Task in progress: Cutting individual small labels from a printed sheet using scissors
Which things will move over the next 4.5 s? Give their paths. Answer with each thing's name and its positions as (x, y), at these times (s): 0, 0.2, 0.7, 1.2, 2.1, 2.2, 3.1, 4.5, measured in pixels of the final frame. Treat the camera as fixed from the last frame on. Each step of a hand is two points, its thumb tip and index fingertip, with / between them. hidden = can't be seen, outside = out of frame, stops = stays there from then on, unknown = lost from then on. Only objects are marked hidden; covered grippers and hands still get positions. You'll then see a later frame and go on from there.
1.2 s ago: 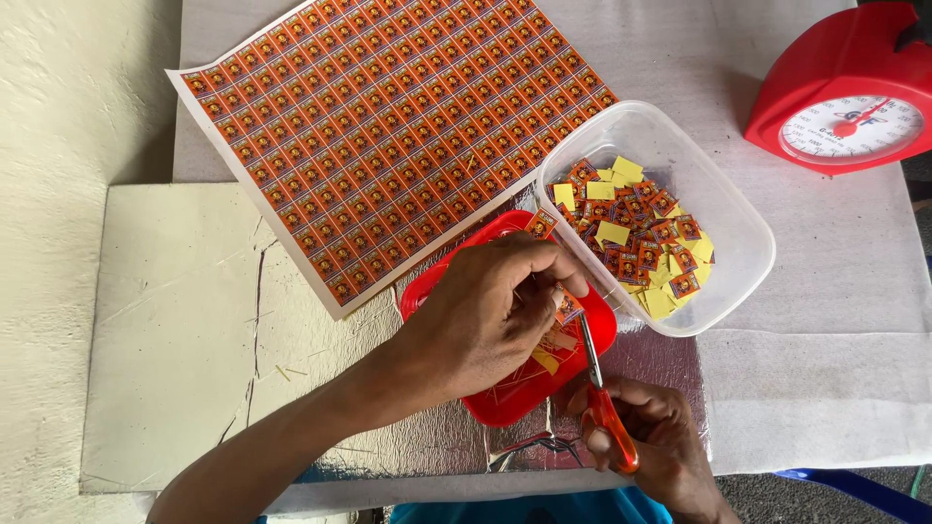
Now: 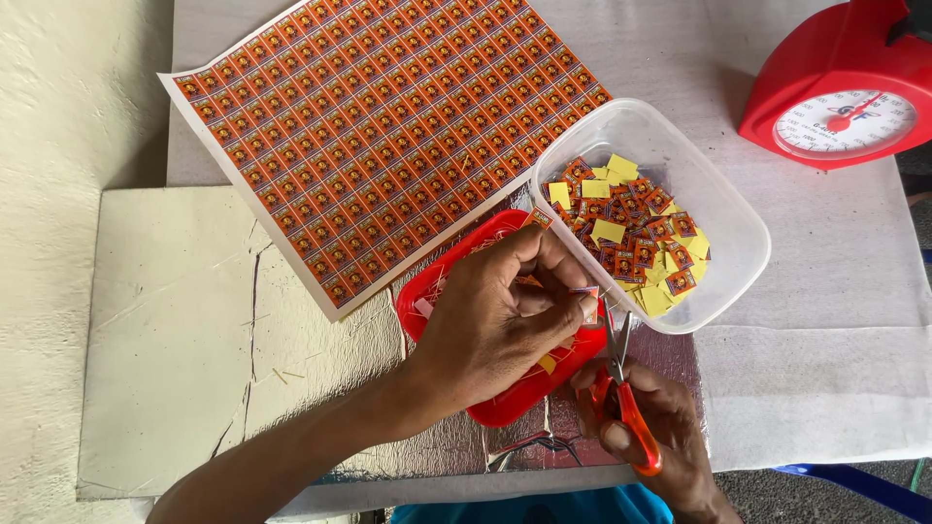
red-handled scissors: (619, 387) (613, 385) (612, 379) (614, 379) (612, 376) (612, 378) (608, 376) (655, 378)
small orange printed label: (587, 304) (592, 308) (598, 313) (599, 312) (598, 308) (598, 309) (595, 308) (616, 366)
left hand: (592, 299)/(571, 292) (596, 304)/(572, 297) (600, 314)/(579, 302) (601, 316)/(581, 302) (600, 315)/(581, 302) (602, 314)/(581, 300) (599, 318)/(580, 303) (606, 368)/(605, 330)
right hand: (605, 431)/(587, 386) (601, 432)/(611, 381) (598, 425)/(585, 380) (601, 423)/(586, 380) (598, 421)/(582, 382) (599, 419)/(582, 382) (588, 419)/(576, 389) (602, 397)/(632, 364)

